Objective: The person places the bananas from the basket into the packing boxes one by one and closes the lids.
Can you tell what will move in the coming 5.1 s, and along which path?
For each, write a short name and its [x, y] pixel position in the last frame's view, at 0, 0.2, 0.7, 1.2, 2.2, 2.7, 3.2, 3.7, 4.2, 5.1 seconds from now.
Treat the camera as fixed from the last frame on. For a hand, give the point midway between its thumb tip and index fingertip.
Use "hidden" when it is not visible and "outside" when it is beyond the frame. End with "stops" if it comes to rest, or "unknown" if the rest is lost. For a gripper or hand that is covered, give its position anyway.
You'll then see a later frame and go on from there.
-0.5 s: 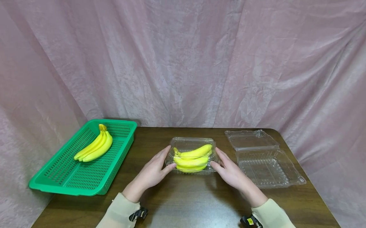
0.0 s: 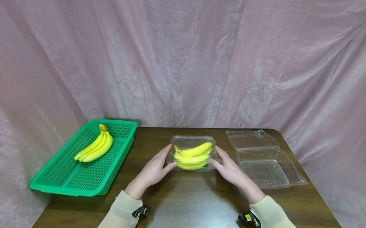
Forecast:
right hand: [211, 152] [211, 151] [211, 151] [214, 153] [214, 156] [213, 160] [213, 162] stops

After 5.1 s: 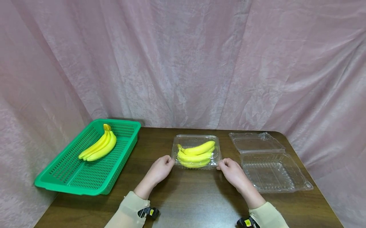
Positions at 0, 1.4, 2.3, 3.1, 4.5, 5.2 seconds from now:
clear plastic box with bananas: [196, 152] [196, 152] [196, 151] [195, 151] [178, 145] [170, 142]
left hand: [170, 163] [174, 153] [190, 161] unknown
right hand: [217, 165] [214, 158] [210, 163] [208, 165] [189, 156] [180, 153]

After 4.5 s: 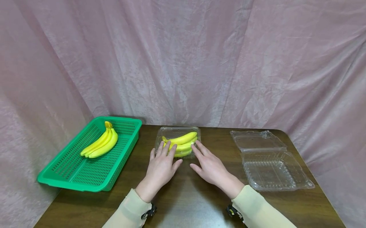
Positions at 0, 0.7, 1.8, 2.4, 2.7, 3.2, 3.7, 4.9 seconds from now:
clear plastic box with bananas: [178, 142] [171, 140] [164, 136] stops
left hand: [178, 152] [169, 148] [162, 144] [163, 144] [165, 143] [170, 144] [176, 146] [192, 153]
right hand: [190, 154] [180, 151] [174, 148] [177, 147] [182, 148] [189, 153] [200, 155] [226, 158]

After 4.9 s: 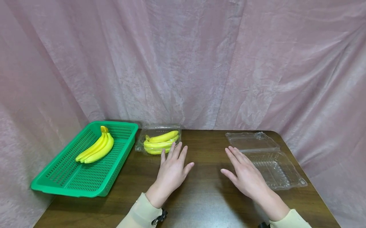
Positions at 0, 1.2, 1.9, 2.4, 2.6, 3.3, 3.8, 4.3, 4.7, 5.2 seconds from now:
right hand: [222, 159] [248, 160] [260, 160] [270, 160] [272, 161] [282, 164] [286, 166] [284, 167] [284, 166] [280, 166]

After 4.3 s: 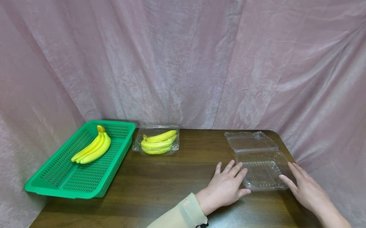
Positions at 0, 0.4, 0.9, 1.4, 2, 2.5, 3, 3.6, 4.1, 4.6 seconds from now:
empty clear plastic clamshell box: [261, 161] [261, 161] [257, 160] [252, 159] [246, 158] [242, 158] [236, 158] [228, 157] [222, 157] [218, 157]
left hand: [246, 179] [246, 180] [242, 178] [238, 177] [232, 176] [226, 176] [222, 175] [213, 173] [207, 171] [203, 169]
right hand: [283, 166] [282, 166] [278, 165] [272, 165] [266, 165] [261, 165] [255, 164] [248, 164] [242, 166] [238, 166]

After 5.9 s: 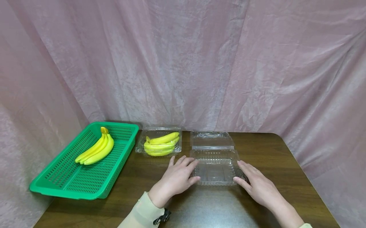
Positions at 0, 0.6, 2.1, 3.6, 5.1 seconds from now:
left hand: [197, 169] [197, 168] [196, 168] [193, 164] [166, 150]

